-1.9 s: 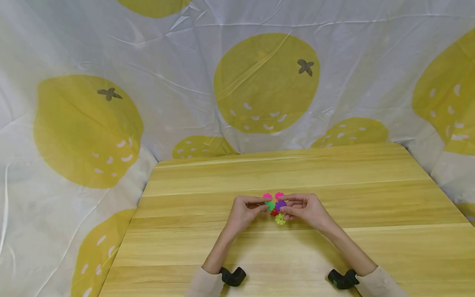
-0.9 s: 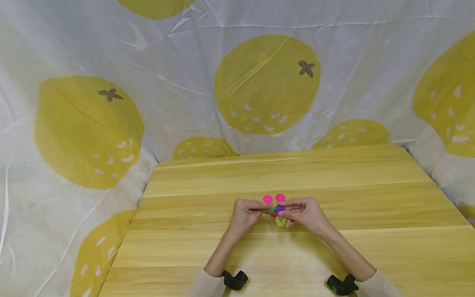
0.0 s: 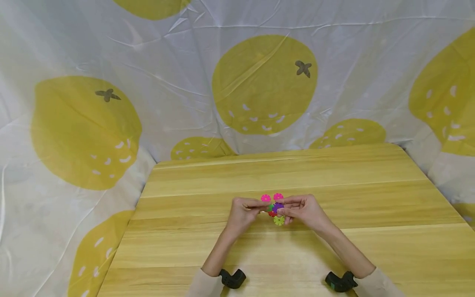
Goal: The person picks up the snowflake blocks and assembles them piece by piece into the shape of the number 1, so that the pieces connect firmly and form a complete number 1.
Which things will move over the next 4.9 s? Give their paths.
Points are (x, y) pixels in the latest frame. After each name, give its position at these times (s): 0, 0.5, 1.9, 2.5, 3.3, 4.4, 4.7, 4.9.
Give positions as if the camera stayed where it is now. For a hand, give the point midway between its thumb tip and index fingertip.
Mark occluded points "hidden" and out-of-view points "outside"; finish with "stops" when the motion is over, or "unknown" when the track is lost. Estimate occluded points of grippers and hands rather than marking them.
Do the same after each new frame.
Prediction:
green snowflake block: (271, 208) (271, 209) (264, 208) (258, 206) stops
purple snowflake block: (278, 208) (278, 209) (274, 208) (268, 206) stops
yellow snowflake block: (279, 220) (279, 220) (279, 220) (280, 220) (280, 212) (277, 204) stops
right hand: (274, 207) (275, 209) (273, 208) (276, 220) (276, 212) (272, 204) stops

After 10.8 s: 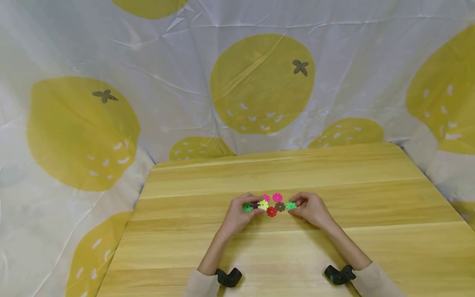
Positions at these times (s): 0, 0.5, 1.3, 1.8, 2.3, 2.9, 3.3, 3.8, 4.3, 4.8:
purple snowflake block: (255, 205) (257, 205) (259, 205) (260, 206) (260, 208) (260, 207) (260, 207) (257, 208) (247, 207) (244, 206)
yellow snowflake block: (263, 205) (266, 204) (268, 205) (269, 207) (270, 209) (270, 207) (270, 208) (265, 207) (253, 205) (251, 205)
light green snowflake block: (292, 205) (287, 201) (278, 203) (277, 205) (276, 209) (276, 206) (276, 208) (273, 207) (261, 204) (259, 204)
right hand: (285, 208) (283, 201) (274, 203) (273, 206) (273, 208) (273, 205) (274, 206) (270, 206) (276, 201) (276, 208)

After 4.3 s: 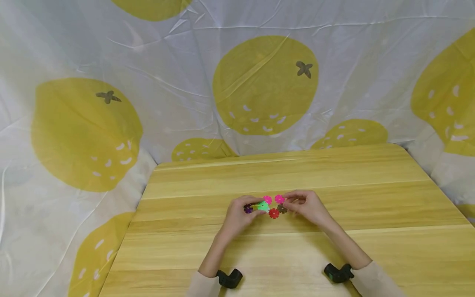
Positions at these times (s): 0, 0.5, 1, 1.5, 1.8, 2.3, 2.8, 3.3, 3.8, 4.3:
right hand: (279, 203) (278, 210) (280, 211) (279, 208) (274, 207) stops

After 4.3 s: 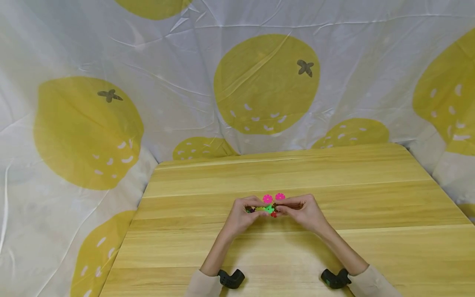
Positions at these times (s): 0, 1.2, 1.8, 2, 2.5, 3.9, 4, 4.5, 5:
yellow snowflake block: (260, 209) (260, 207) (257, 211) (252, 208) stops
light green snowflake block: (269, 210) (269, 208) (265, 207) (259, 205) (253, 204) (257, 209) stops
brown snowflake block: (276, 208) (276, 206) (271, 206) (266, 203) (261, 204) (265, 208) stops
left hand: (266, 212) (265, 210) (268, 206) (263, 204) (258, 205) (263, 210) stops

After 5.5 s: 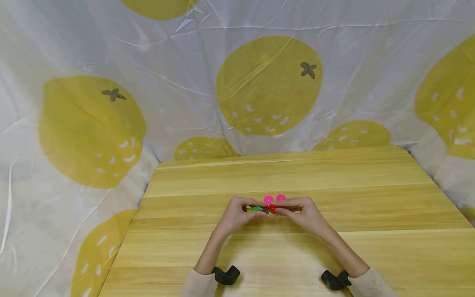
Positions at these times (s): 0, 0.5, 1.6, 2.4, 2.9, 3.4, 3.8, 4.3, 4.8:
light green snowflake block: (257, 209) (259, 211) (252, 211) (246, 208) (247, 208) (250, 210) stops
brown snowflake block: (266, 210) (267, 211) (258, 209) (253, 206) (254, 205) (257, 208) stops
red snowflake block: (272, 209) (274, 210) (264, 209) (260, 206) (261, 206) (264, 207) stops
pink snowflake block: (281, 198) (281, 198) (281, 198) (280, 198) (284, 200) (282, 206) (276, 206) (275, 207) (272, 207)
right hand: (270, 210) (269, 210) (275, 202) (276, 197) (278, 203) (277, 205) (273, 207) stops

